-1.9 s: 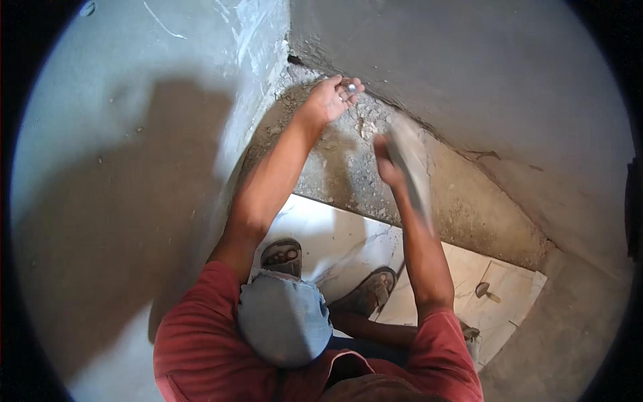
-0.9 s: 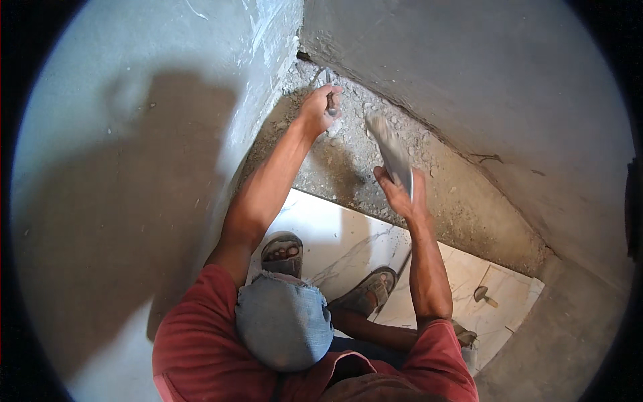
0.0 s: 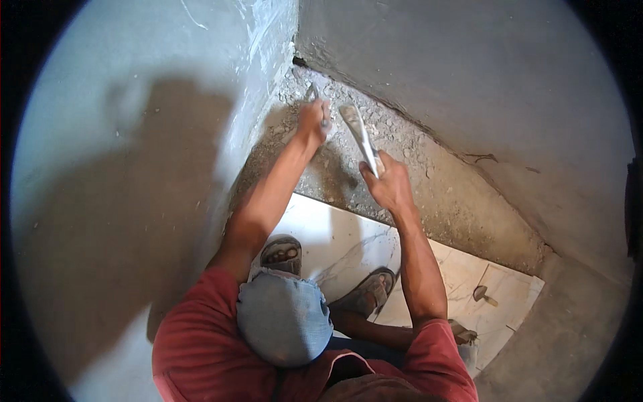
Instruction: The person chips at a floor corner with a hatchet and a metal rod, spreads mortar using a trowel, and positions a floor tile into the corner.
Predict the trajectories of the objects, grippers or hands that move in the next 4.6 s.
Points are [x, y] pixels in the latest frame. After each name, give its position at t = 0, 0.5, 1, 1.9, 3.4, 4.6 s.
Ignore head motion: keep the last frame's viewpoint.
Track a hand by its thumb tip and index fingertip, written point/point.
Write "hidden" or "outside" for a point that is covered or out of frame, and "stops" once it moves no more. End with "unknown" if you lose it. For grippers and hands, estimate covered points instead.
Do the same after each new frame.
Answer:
hatchet with wooden handle: [366, 146] [385, 154] [348, 169] [359, 130] [408, 126] [388, 93]
metal rod chisel: [320, 109] [328, 99] [328, 95] [330, 96] [341, 75] [342, 71]
left hand: [327, 96]/[326, 100] [330, 89]/[339, 91] [330, 75]/[334, 81] [333, 80]/[338, 85] [334, 64]/[336, 68] [332, 65]/[336, 68]
right hand: [364, 164]/[372, 161] [373, 169]/[380, 169] [351, 162]/[353, 149] [359, 151]/[368, 149] [383, 141]/[388, 129] [368, 114]/[373, 118]

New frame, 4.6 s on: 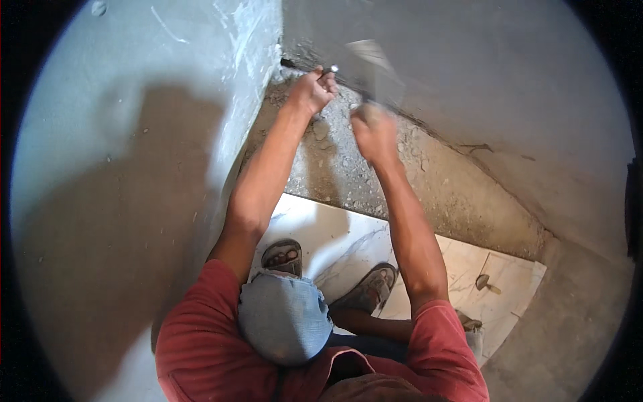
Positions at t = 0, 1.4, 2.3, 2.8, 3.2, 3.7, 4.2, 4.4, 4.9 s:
hatchet with wooden handle: [374, 90] [325, 246] [330, 251] stops
metal rod chisel: [328, 71] hidden [244, 229] [259, 213] [223, 198] [230, 248] [175, 363] [163, 339] [166, 334]
trowel with wooden handle: [485, 283] [485, 283] [481, 278] [463, 261] [457, 262] [349, 204] [326, 148] [306, 176] [290, 148]
left hand: [317, 67]/[321, 69] [264, 229]/[260, 236] [249, 232]/[247, 243] [260, 224]/[258, 233] [239, 225]/[234, 226] [298, 329]/[258, 308] [231, 381]/[209, 362] [220, 364]/[204, 347] [224, 355]/[210, 346]
right hand: [356, 113]/[360, 116] [329, 258]/[324, 242] [470, 270]/[469, 275] [451, 261]/[454, 250] [458, 277]/[463, 267] [351, 203]/[344, 185] [337, 150]/[325, 141] [328, 165]/[317, 156] [286, 157]/[290, 151]

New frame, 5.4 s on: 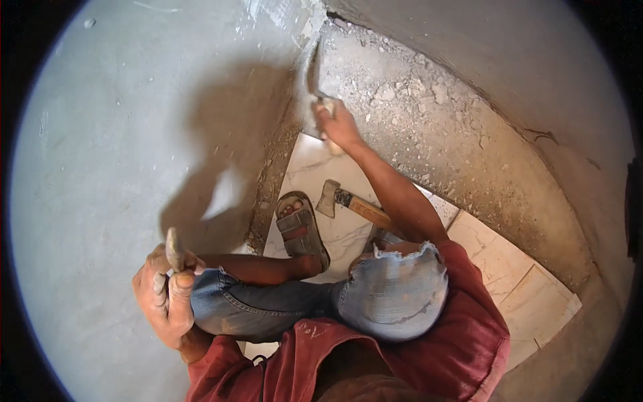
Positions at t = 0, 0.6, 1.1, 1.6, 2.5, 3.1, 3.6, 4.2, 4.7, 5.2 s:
hatchet with wooden handle: [362, 207] [362, 207] [362, 207] [362, 207] [362, 207] [363, 205] [405, 89] [358, 79] [386, 67] [386, 64]
metal rod chisel: [174, 253] [191, 278] [183, 262] [195, 253] [196, 265] [220, 244] [221, 268] [219, 284] [225, 283] [231, 267]
trowel with wooden handle: [316, 90] [333, 100] [321, 68] [342, 65] [422, 127] [414, 90] stops
left hand: [187, 279]/[185, 268] [194, 278]/[188, 267] [185, 271]/[186, 270] [193, 271]/[189, 262] [191, 272]/[188, 264] [199, 268]/[194, 255] [190, 290]/[189, 274] [189, 299]/[183, 282] [189, 297]/[184, 280] [196, 287]/[187, 271]
right hand: [329, 107]/[331, 109] [337, 117]/[339, 117] [332, 89]/[335, 90] [349, 88]/[352, 88] [421, 143]/[425, 140] [376, 217]/[383, 195] [401, 117]/[401, 104] [375, 102]/[385, 94] [390, 93]/[404, 86] [393, 87]/[407, 83]

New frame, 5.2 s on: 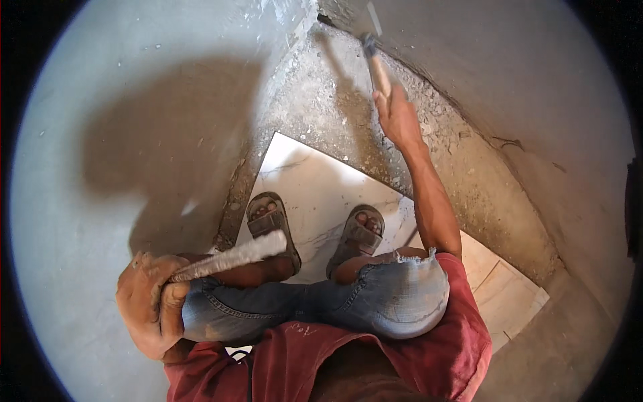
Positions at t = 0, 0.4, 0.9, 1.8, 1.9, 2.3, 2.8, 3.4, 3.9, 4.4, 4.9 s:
hatchet with wooden handle: [378, 70] [376, 83] [377, 88] [353, 219] stops
metal rod chisel: [227, 260] [239, 233] [226, 196] [219, 176] [218, 178] [206, 195] [207, 202] [216, 204] [237, 196] [235, 197] [206, 227]
trowel with wooden handle: [401, 97] [401, 97] [401, 97] [404, 102] [402, 101] [317, 135] [359, 121] [342, 69] [376, 87] [392, 105] [466, 176]
left hand: [188, 284]/[174, 267] [193, 259]/[179, 243] [192, 239]/[183, 226] [181, 225]/[172, 217] [179, 223]/[170, 215] [179, 231]/[168, 226] [186, 232]/[172, 222] [188, 235]/[177, 228] [207, 225]/[193, 219] [209, 227]/[191, 218] [183, 255]/[171, 248]
right hand: [378, 93]/[391, 91] [375, 100]/[386, 98] [377, 101]/[388, 99] [402, 139]/[409, 120] [408, 133]/[414, 115] [346, 156]/[343, 144] [370, 151]/[374, 146] [354, 94]/[361, 95] [391, 115]/[395, 118] [405, 134]/[412, 135] [458, 195]/[463, 198]

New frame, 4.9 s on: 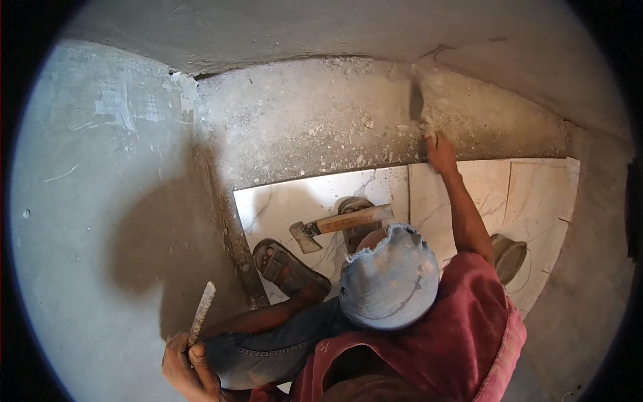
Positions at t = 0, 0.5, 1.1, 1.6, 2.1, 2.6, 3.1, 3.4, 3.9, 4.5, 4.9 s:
metal rod chisel: [201, 315] [205, 302] [214, 275] [209, 277] [206, 264] [202, 267] [207, 271] [202, 266] [205, 272] [211, 266] [224, 265]
trowel with wooden handle: [418, 111] [414, 104] [416, 109] [283, 159] [303, 162] [431, 132] [349, 139] [428, 119] [478, 115] [484, 135] [438, 137]
left hand: [192, 342]/[190, 339] [199, 334]/[195, 332] [200, 309]/[194, 301] [197, 310]/[191, 305] [189, 299]/[187, 298] [190, 296]/[187, 293] [192, 299]/[190, 299] [192, 295]/[187, 294] [195, 301]/[188, 299] [194, 296]/[190, 295] [205, 295]/[196, 291]
right hand: [425, 132]/[433, 130] [430, 125]/[436, 128] [431, 129]/[439, 127] [317, 171]/[318, 163] [339, 168]/[335, 151] [454, 147]/[451, 133] [388, 153]/[380, 141] [445, 142]/[451, 127] [486, 139]/[493, 130] [489, 154]/[495, 148] [458, 153]/[461, 140]

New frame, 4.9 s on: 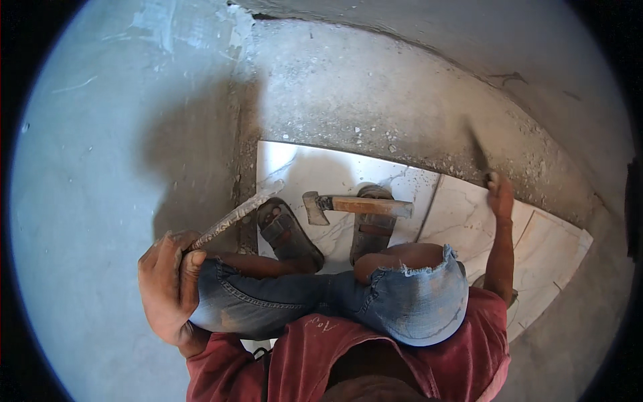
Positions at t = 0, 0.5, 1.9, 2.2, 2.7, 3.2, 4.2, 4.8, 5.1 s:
metal rod chisel: [231, 218] [235, 210] [299, 105] [431, 168] [423, 259] hidden hidden hidden hidden
trowel with wooden handle: [480, 159] [371, 139] [503, 271] [451, 299] [452, 301] [452, 301] [452, 301] [452, 301] hidden
white marble-pattern floor tile: [467, 229] [467, 229] [467, 229] [467, 229] [467, 229] [472, 235] [493, 217] [468, 177] [457, 170]
left hand: [201, 247]/[191, 238] [201, 243]/[193, 233] [276, 124]/[259, 125] [418, 180]/[414, 175] [406, 262]/[407, 255] [397, 262]/[395, 257] [453, 208]/[453, 192] [438, 159]/[433, 151] [421, 153]/[405, 128]
right hand: [492, 181]/[499, 171] [404, 154]/[407, 136] [449, 274]/[458, 278] [406, 296]/[411, 303] [445, 266]/[443, 269] [451, 258]/[444, 258] [479, 255]/[475, 246] [529, 247]/[519, 237] [511, 214]/[505, 219]

